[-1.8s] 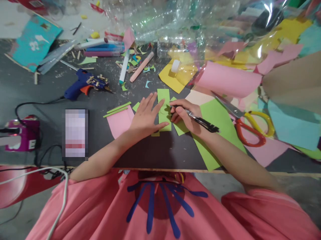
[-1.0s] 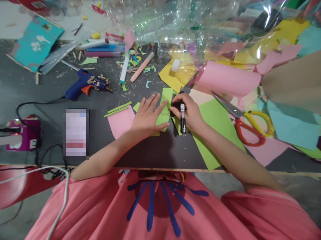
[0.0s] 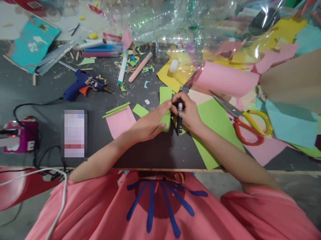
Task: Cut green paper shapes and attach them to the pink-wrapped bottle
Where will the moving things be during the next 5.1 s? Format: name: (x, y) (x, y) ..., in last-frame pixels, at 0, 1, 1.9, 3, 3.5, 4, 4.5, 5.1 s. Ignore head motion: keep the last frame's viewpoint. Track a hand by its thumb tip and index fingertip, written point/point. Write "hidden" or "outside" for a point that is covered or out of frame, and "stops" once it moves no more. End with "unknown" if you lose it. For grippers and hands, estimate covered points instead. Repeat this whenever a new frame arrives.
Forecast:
black pen: (180, 115) (190, 111) (198, 110) (191, 114) (191, 114) (189, 115) (190, 113) (190, 113)
left hand: (166, 124)/(172, 103) (164, 120)/(164, 104) stops
right hand: (169, 106)/(175, 105) (178, 101)/(180, 97) (177, 102)/(172, 106) (171, 109)/(172, 116) (170, 110)/(172, 117) (169, 112)/(171, 119) (168, 112)/(170, 119) (169, 115)/(172, 121)

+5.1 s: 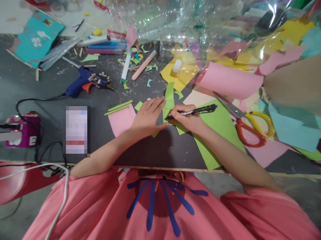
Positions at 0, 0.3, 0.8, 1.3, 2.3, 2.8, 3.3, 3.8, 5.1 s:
black pen: (193, 112) (192, 112) (191, 113) (191, 112) (202, 107) stops
left hand: (167, 123)/(166, 102) (166, 123)/(166, 102) (160, 119)/(166, 103) (161, 119)/(165, 102) (166, 122)/(167, 103) stops
right hand: (171, 114)/(174, 120) (171, 115)/(174, 121) (171, 116)/(173, 122) (172, 117)/(172, 123) (177, 104)/(179, 110) (176, 105)/(178, 111) (179, 105)/(180, 112) (176, 104)/(176, 110) (177, 105)/(179, 112)

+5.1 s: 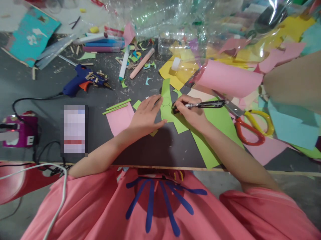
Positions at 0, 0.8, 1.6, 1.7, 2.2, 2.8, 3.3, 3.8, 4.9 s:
black pen: (199, 105) (201, 105) (200, 105) (198, 105) (199, 106) (198, 108) (209, 102) (211, 104) (193, 107)
green paper strip with drawn outlines: (167, 102) (167, 102) (167, 102) (167, 102) (167, 102) (167, 102) (167, 103) (169, 122) (168, 121)
left hand: (165, 120)/(163, 100) (165, 119)/(163, 99) (164, 119)/(162, 99) (164, 119)/(163, 99) (164, 119)/(162, 99) (164, 119)/(162, 99) (164, 118)/(164, 101) (165, 121)/(167, 119) (165, 126)/(165, 105)
right hand: (176, 104)/(178, 111) (176, 104)/(178, 111) (177, 108)/(181, 115) (176, 109)/(181, 116) (176, 112)/(180, 118) (175, 114)/(179, 120) (182, 97)/(180, 107) (186, 96)/(182, 102) (167, 108)/(175, 114)

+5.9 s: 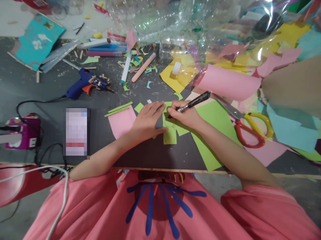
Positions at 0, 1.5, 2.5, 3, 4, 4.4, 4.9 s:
left hand: (166, 129)/(166, 107) (167, 128)/(165, 106) (166, 128)/(165, 100) stops
right hand: (168, 110)/(176, 116) (166, 110)/(173, 115) (166, 107)/(172, 112) (166, 108)/(172, 113) (167, 105)/(173, 111) (166, 105)/(172, 110) (168, 101)/(174, 108)

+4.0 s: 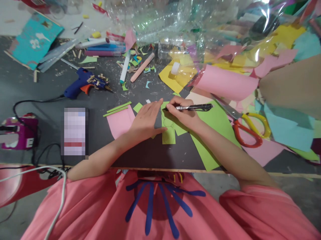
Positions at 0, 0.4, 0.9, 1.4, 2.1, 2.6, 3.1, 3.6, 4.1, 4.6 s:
black pen: (188, 108) (187, 108) (189, 106) (188, 106) (203, 99) (196, 104) (196, 104) (195, 104) (196, 104) (198, 102)
left hand: (164, 128)/(164, 101) (165, 128)/(164, 99) (166, 129)/(164, 99) (166, 128)/(164, 100) (165, 126)/(166, 107) (164, 126)/(166, 110) stops
right hand: (166, 105)/(172, 111) (165, 105)/(171, 110) (167, 101)/(173, 108) (167, 100)/(173, 107) (177, 95)/(183, 107) (174, 106)/(183, 114) (174, 107)/(182, 113) (173, 105)/(183, 113) (173, 106)/(183, 113) (174, 100)/(183, 111)

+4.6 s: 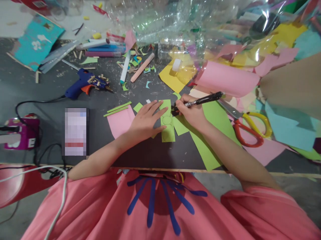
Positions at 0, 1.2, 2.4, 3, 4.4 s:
black pen: (198, 101) (193, 99) (197, 96) (197, 96) (202, 96)
right hand: (174, 100)/(184, 111) (170, 96)/(175, 102) (174, 95)/(179, 103) (174, 96)/(178, 102) (181, 87)/(175, 98)

